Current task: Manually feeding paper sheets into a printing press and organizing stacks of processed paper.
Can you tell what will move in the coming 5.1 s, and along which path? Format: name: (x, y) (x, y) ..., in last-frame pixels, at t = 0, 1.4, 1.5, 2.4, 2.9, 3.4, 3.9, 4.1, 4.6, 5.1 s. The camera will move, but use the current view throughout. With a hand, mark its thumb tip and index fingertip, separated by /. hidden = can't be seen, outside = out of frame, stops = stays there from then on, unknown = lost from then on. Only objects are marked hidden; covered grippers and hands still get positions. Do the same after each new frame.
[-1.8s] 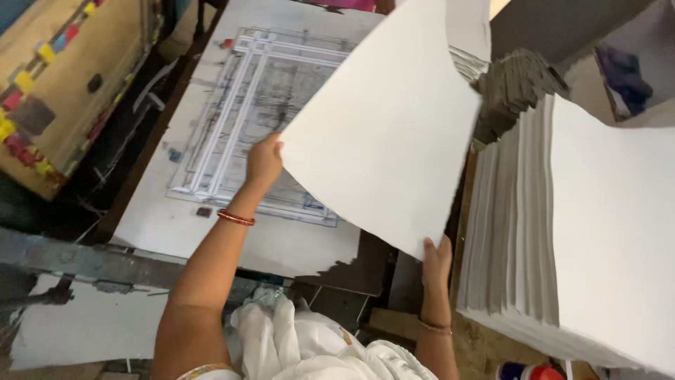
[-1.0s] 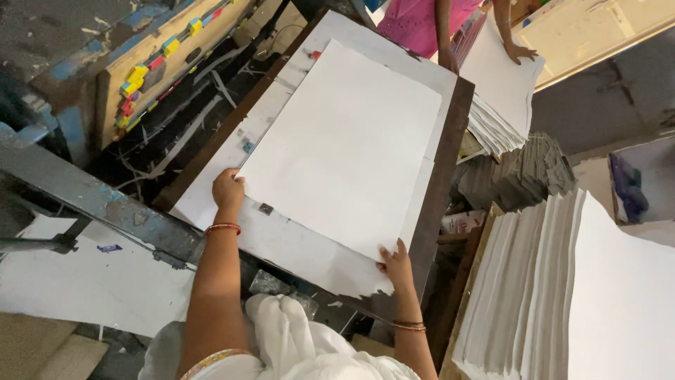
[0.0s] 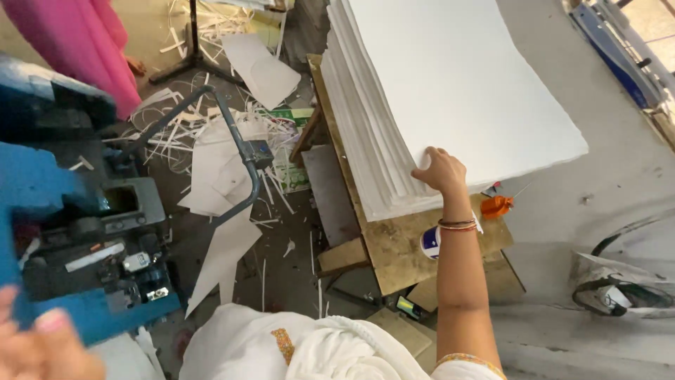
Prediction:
white paper sheet: (464, 84) (506, 107) (488, 118) (97, 189) (69, 186) (49, 187) stops
white paper sheet: hidden hidden hidden (417, 85) (417, 85) (417, 85) (458, 75) (465, 80) (493, 83) (518, 72)
left hand: (61, 309)/(20, 297) (423, 186)/(425, 176) (398, 189)/(404, 185) (42, 277)/(38, 271) (60, 283)/(50, 283) (6, 325)/outside outside/(3, 348) (198, 259)/(185, 243) (395, 221)/(399, 210) (439, 155)/(440, 166)
right hand: (413, 173)/(432, 148) (477, 163)/(464, 161) (503, 177)/(495, 168) (256, 196)/(254, 185) (253, 196)/(254, 178) (378, 170)/(373, 159) (415, 162)/(428, 139) (419, 157)/(428, 141) (419, 159)/(424, 152) (422, 145)/(430, 155)

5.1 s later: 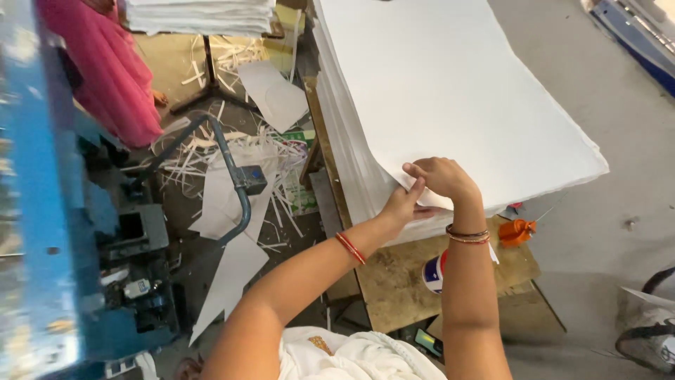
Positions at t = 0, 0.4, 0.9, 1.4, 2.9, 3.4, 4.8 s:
white paper sheet: (448, 90) (390, 148) (152, 131) (55, 168) hidden hidden (105, 84)
white paper sheet: hidden (541, 131) (541, 131) (541, 131) (459, 108) (450, 102) (415, 120)
left hand: (423, 179)/(429, 191) (293, 215)/(295, 211) (61, 187)/(57, 179) (59, 258)/(51, 261) (20, 321)/(10, 315) (307, 244)/(310, 228) (354, 205)/(358, 195)
right hand: (404, 168)/(416, 179) (480, 238)/(499, 233) (309, 191)/(314, 185) (229, 188)/(236, 171) (394, 189)/(414, 164) (399, 178)/(408, 169) (512, 209)/(514, 205)

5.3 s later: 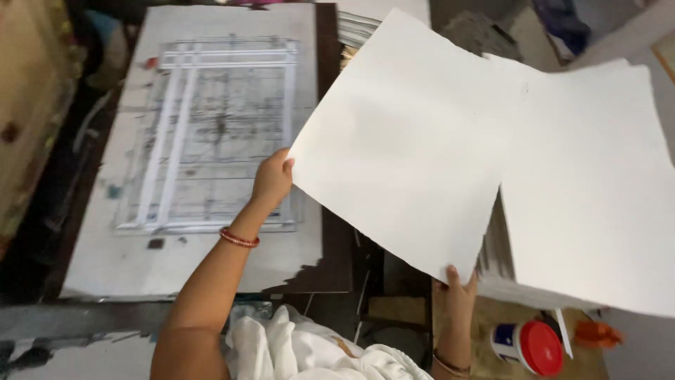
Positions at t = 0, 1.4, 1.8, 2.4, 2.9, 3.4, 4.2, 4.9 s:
white paper sheet: (406, 142) outside stops
white paper sheet: (591, 179) (591, 179) (571, 174) (591, 198) (593, 197) (586, 201) (479, 173) (254, 119)
left hand: (293, 159)/(294, 152) (97, 207)/(69, 199) (177, 208)/(169, 195) (448, 287)/(453, 278) (473, 292)/(476, 287) (534, 272)/(524, 267) (366, 173)/(365, 161) (194, 194)/(189, 199)
right hand: (450, 265)/(458, 258) (468, 225)/(470, 216) (476, 243)/(506, 221) (493, 248)/(511, 239) (508, 252)/(514, 244) (502, 247)/(514, 249) (515, 299)/(535, 291) (345, 189)/(352, 178)

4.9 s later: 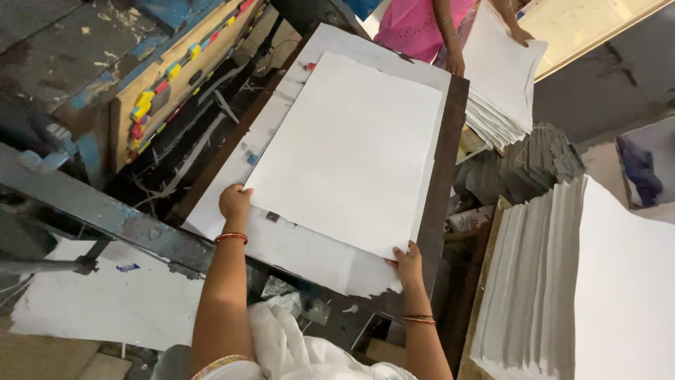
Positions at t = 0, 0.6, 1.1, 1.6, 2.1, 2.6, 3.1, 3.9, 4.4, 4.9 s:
white paper sheet: (348, 153) (511, 99) (511, 99) (511, 99) (511, 99) (511, 99) (511, 99) (511, 99) (511, 99) hidden
white paper sheet: (628, 290) (628, 290) outside outside outside outside (600, 328) (356, 162) (338, 152) (338, 152)
white paper sheet: hidden hidden hidden hidden hidden hidden (621, 301) (621, 301) (621, 301) (641, 354)
left hand: (253, 190)/(246, 192) (225, 177)/(202, 162) (302, 202)/(301, 185) (430, 333)/(437, 320) outside outside (427, 281)/(431, 269) (257, 199)/(248, 192) (230, 191)/(213, 179) unknown
right hand: (395, 247)/(403, 239) (499, 351)/(496, 339) (540, 356)/(570, 360) (546, 367)/(553, 366) (545, 374)/(549, 372) (553, 376)/outside outside (402, 262)/(413, 250) (445, 296)/(446, 287) (516, 349)/(546, 344)

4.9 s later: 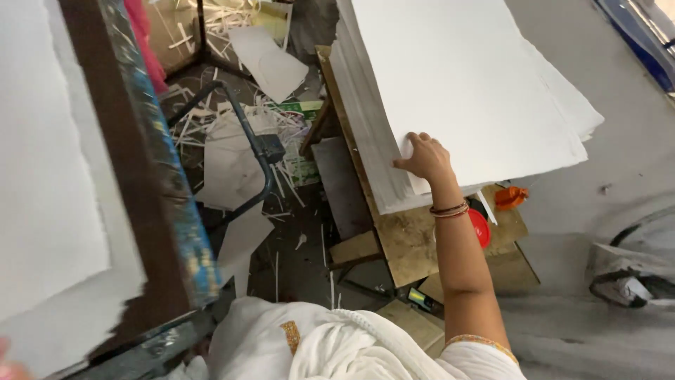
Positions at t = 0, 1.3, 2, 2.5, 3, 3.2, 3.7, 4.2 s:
white paper sheet: (459, 90) (495, 111) (524, 107) (422, 122) (101, 143) (66, 156) (29, 165) (29, 165)
white paper sheet: hidden hidden hidden (435, 69) (435, 69) (435, 69) (435, 69) (486, 89)
right hand: (397, 160)/(415, 134) (412, 166)/(414, 154) (458, 161)/(442, 153) (447, 230)/(448, 227) (273, 176)/(275, 173) (264, 170)/(270, 157) (309, 173)/(307, 159) (413, 156)/(437, 130)

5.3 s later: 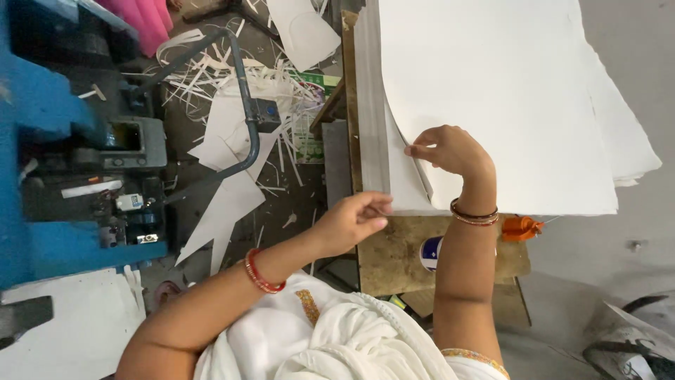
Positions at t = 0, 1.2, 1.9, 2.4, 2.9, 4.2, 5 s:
white paper sheet: (496, 106) (335, 101) (132, 72) (103, 70) stops
white paper sheet: hidden (460, 47) (460, 47) (460, 47) (487, 101) (526, 113) (438, 137)
left hand: (382, 223)/(390, 204) (191, 151)/(190, 128) (69, 186)/(52, 182) (47, 206)/(19, 205) unknown
right hand: (407, 152)/(419, 153) (409, 230)/(416, 219) (251, 147)/(259, 127) (298, 159)/(301, 146) (410, 167)/(443, 142) (419, 158)/(432, 153) (483, 263)/(476, 248)

